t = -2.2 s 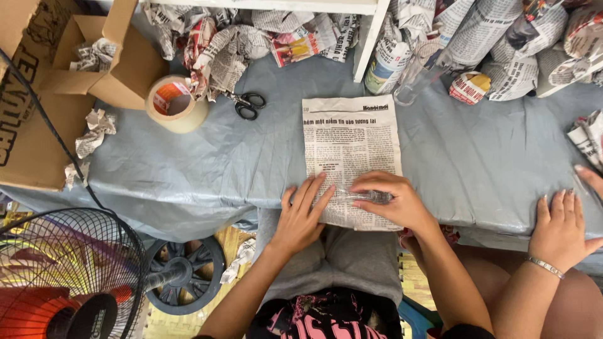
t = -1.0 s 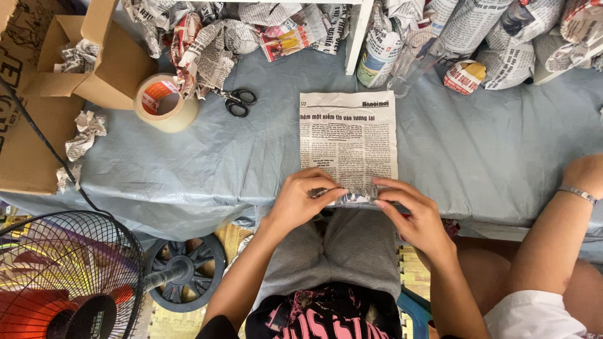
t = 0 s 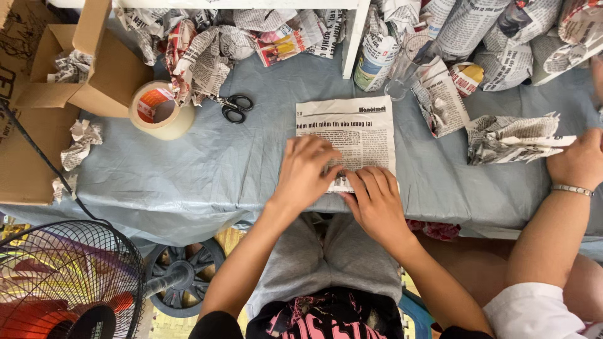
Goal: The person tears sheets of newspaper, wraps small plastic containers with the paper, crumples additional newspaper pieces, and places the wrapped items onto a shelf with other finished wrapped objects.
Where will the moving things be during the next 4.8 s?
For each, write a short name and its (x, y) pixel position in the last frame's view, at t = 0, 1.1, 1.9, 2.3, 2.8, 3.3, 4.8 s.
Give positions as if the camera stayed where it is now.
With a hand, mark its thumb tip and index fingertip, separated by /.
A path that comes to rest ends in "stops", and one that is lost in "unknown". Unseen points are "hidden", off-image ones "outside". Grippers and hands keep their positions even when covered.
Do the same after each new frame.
newspaper sheet with bold headline and red-printed back: (346, 146) (351, 148) (350, 147) (347, 145) (346, 148) (352, 145) (311, 192)
left hand: (339, 169)/(336, 158) (344, 166)/(332, 168) (349, 172)/(346, 167) (347, 156)/(339, 160) (342, 176)/(343, 167) (342, 140)/(340, 139) (327, 200)/(333, 193)
right hand: (344, 195)/(348, 172) (352, 193)/(358, 172) (366, 171)/(363, 158) (363, 174)/(356, 161) (359, 162)/(356, 153) (349, 170)/(352, 154) (336, 221)/(342, 202)

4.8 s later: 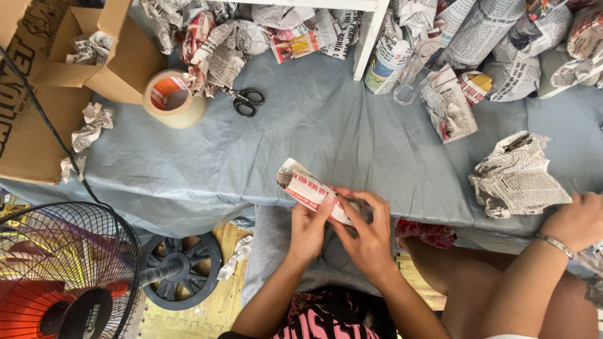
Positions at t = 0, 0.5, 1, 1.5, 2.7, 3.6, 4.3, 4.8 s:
newspaper sheet with bold headline and red-printed back: (313, 190) (328, 202) (334, 215) (334, 216) (327, 218) (335, 238) (317, 192) (351, 169)
left hand: (328, 199)/(335, 192) (339, 223)/(331, 190) (344, 228)/(336, 201) (346, 228)/(334, 204) (347, 215)/(330, 201) (361, 227)/(354, 220) (311, 171)/(327, 178) (344, 145)/(368, 154)
right hand: (336, 220)/(344, 201) (335, 229)/(337, 210) (333, 226)/(341, 214) (333, 222)/(344, 211) (330, 251)/(334, 251) (350, 232)/(342, 232) (337, 225)/(346, 210) (352, 195)/(374, 176)

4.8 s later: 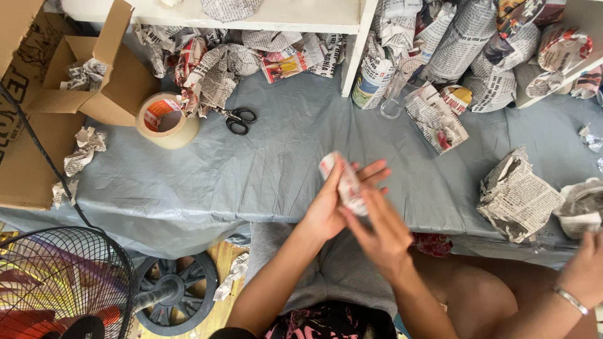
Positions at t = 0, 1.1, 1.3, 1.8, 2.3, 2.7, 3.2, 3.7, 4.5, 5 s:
newspaper sheet with bold headline and red-printed back: (344, 184) (420, 78) (424, 73) stops
folded newspaper piece with dark photo: (435, 119) (435, 119) (435, 119) (431, 121) (395, 157) (393, 165) (307, 176) (305, 175) (343, 201) (355, 196)
crumpled newspaper piece with dense text: (517, 197) (517, 197) (517, 197) (517, 197) (517, 197) (488, 175) (311, 115) (315, 106) stops
left hand: (336, 159)/(361, 167) (380, 154)/(382, 151) (380, 154)/(383, 152) (378, 151)/(380, 146) (374, 157)/(379, 146) (374, 158)/(379, 148) (303, 188)/(289, 159) (294, 198)/(259, 158) (324, 233)/(319, 220) (313, 243)/(323, 200)
right hand: (346, 208)/(367, 189) (423, 75)/(437, 58) (427, 69)/(433, 54) (425, 140)/(435, 123) (376, 189)/(377, 175) (424, 176)/(450, 168) (338, 152)/(316, 136) (346, 158)/(331, 137) (372, 220)/(380, 198) (397, 215)/(396, 222)

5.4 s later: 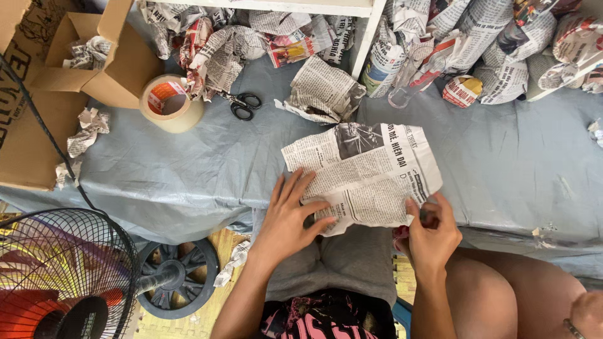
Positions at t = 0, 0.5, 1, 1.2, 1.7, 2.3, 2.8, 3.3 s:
folded newspaper piece with dark photo: (362, 177) (331, 165) stops
crumpled newspaper piece with dense text: (321, 91) (321, 91) (318, 91) (302, 99) (326, 149) (334, 142) (341, 150) (338, 147)
left hand: (334, 223)/(327, 206) (333, 234)/(334, 190) (340, 221)/(337, 191) (333, 213)/(322, 178) (315, 189)/(309, 184) (310, 177)/(304, 159) (306, 178)/(312, 153) (311, 178)/(293, 158)
right hand: (407, 202)/(431, 190) (369, 217)/(376, 192) (327, 121)/(323, 109) (339, 140)/(327, 124) (351, 194)/(350, 169) (364, 173)/(365, 168) (358, 214)/(361, 185) (361, 180)/(367, 172)

